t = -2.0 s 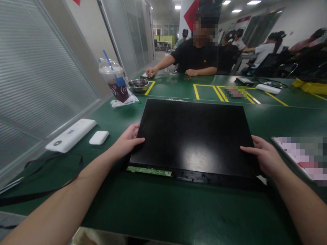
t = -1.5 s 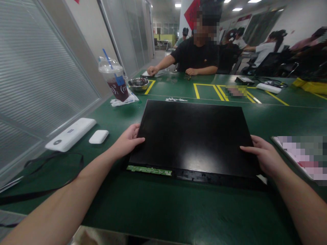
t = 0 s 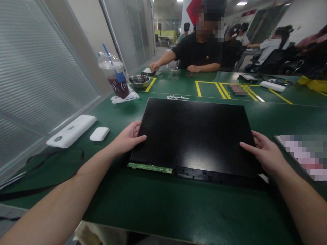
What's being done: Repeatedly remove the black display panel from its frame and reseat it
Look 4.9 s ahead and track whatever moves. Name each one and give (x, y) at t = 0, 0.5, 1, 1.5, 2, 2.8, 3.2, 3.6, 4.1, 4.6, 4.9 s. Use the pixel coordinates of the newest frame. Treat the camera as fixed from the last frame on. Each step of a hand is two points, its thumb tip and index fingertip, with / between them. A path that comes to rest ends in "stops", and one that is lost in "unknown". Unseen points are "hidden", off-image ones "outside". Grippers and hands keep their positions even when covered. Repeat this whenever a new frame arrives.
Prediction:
black display panel: (196, 133) (196, 133) (196, 133) (195, 133) (194, 137) (192, 139) stops
left hand: (149, 138)/(147, 125) (149, 138)/(146, 125) (149, 138)/(148, 124) (147, 137)/(145, 126) (149, 139)/(146, 130) (148, 139)/(144, 129) (148, 139)/(145, 129) (148, 139)/(145, 129) (148, 139)/(146, 130) (142, 133)/(138, 127) (142, 133)/(141, 128)
right hand: (238, 142)/(243, 131) (239, 142)/(244, 132) (239, 143)/(244, 134) (239, 143)/(241, 134) (239, 144)/(239, 136) (238, 142)/(240, 137) (237, 142)/(240, 137) (237, 143)/(240, 137) (236, 142)/(240, 132) (241, 143)/(241, 135) (240, 144)/(236, 139)

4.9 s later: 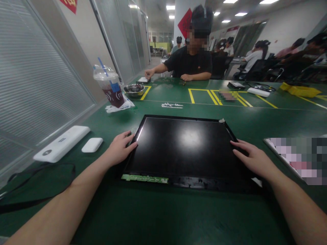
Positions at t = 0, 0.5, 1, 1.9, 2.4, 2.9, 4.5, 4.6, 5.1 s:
black display panel: (185, 146) (185, 144) (185, 143) (184, 143) (184, 141) (192, 132) (273, 130) (274, 131) (267, 133)
left hand: (137, 143)/(136, 137) (136, 138)/(139, 130) (136, 138)/(138, 129) (145, 142)/(141, 136) (145, 140)/(140, 133) (131, 132)/(126, 123) (120, 126)/(134, 128) (120, 126)/(134, 128) (122, 128)/(135, 129)
right hand: (233, 149)/(229, 143) (234, 149)/(230, 143) (235, 149)/(230, 143) (234, 149)/(230, 143) (235, 147)/(236, 138) (251, 142)/(253, 129) (291, 139)/(285, 130) (289, 143)/(285, 134) (289, 148)/(284, 140)

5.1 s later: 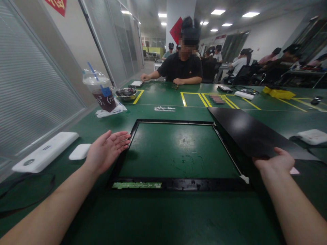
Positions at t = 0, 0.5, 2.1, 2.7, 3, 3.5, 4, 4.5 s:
black display panel: (251, 133) hidden (221, 123) (174, 133) (178, 121) (182, 134) (182, 141) (181, 141)
left hand: (113, 133)/(126, 133) (113, 133)/(126, 134) (119, 133)/(130, 132) (123, 138)/(123, 126) (120, 136)/(118, 123) (131, 142)/(129, 132) (134, 146)/(134, 132) (137, 150)/(131, 137)

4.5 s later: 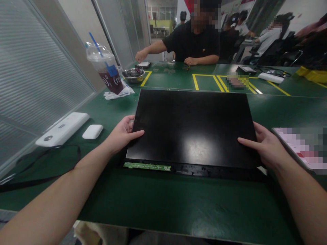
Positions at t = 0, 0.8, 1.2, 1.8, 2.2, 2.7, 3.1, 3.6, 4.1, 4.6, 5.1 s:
black display panel: (193, 127) (193, 128) (192, 128) (193, 128) (193, 128) (194, 129) (194, 129) (195, 129) (194, 130) (192, 134) (189, 136)
left hand: (146, 133)/(140, 119) (147, 133)/(141, 118) (147, 133)/(142, 117) (146, 133)/(143, 117) (148, 133)/(145, 117) (148, 133)/(145, 117) (148, 133)/(145, 117) (147, 133)/(145, 117) (144, 133)/(141, 118) (147, 134)/(143, 125) (146, 134)/(143, 124)
right hand: (235, 139)/(240, 121) (234, 143)/(239, 125) (234, 141)/(237, 125) (234, 141)/(238, 125) (234, 140)/(238, 126) (235, 140)/(239, 124) (235, 140)/(239, 125) (234, 139)/(238, 125) (237, 138)/(241, 126) (236, 139)/(237, 131) (235, 139)/(236, 133)

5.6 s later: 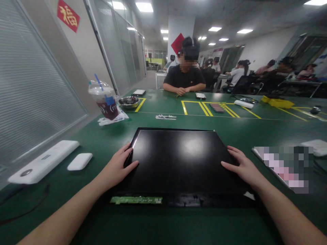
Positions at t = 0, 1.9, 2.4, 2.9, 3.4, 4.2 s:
black display panel: (178, 157) (168, 159) (167, 158) (174, 155) (176, 155) (178, 159)
right hand: (221, 161)/(222, 153) (226, 159)/(223, 155) (232, 161)/(223, 154) (231, 159)/(223, 155) stops

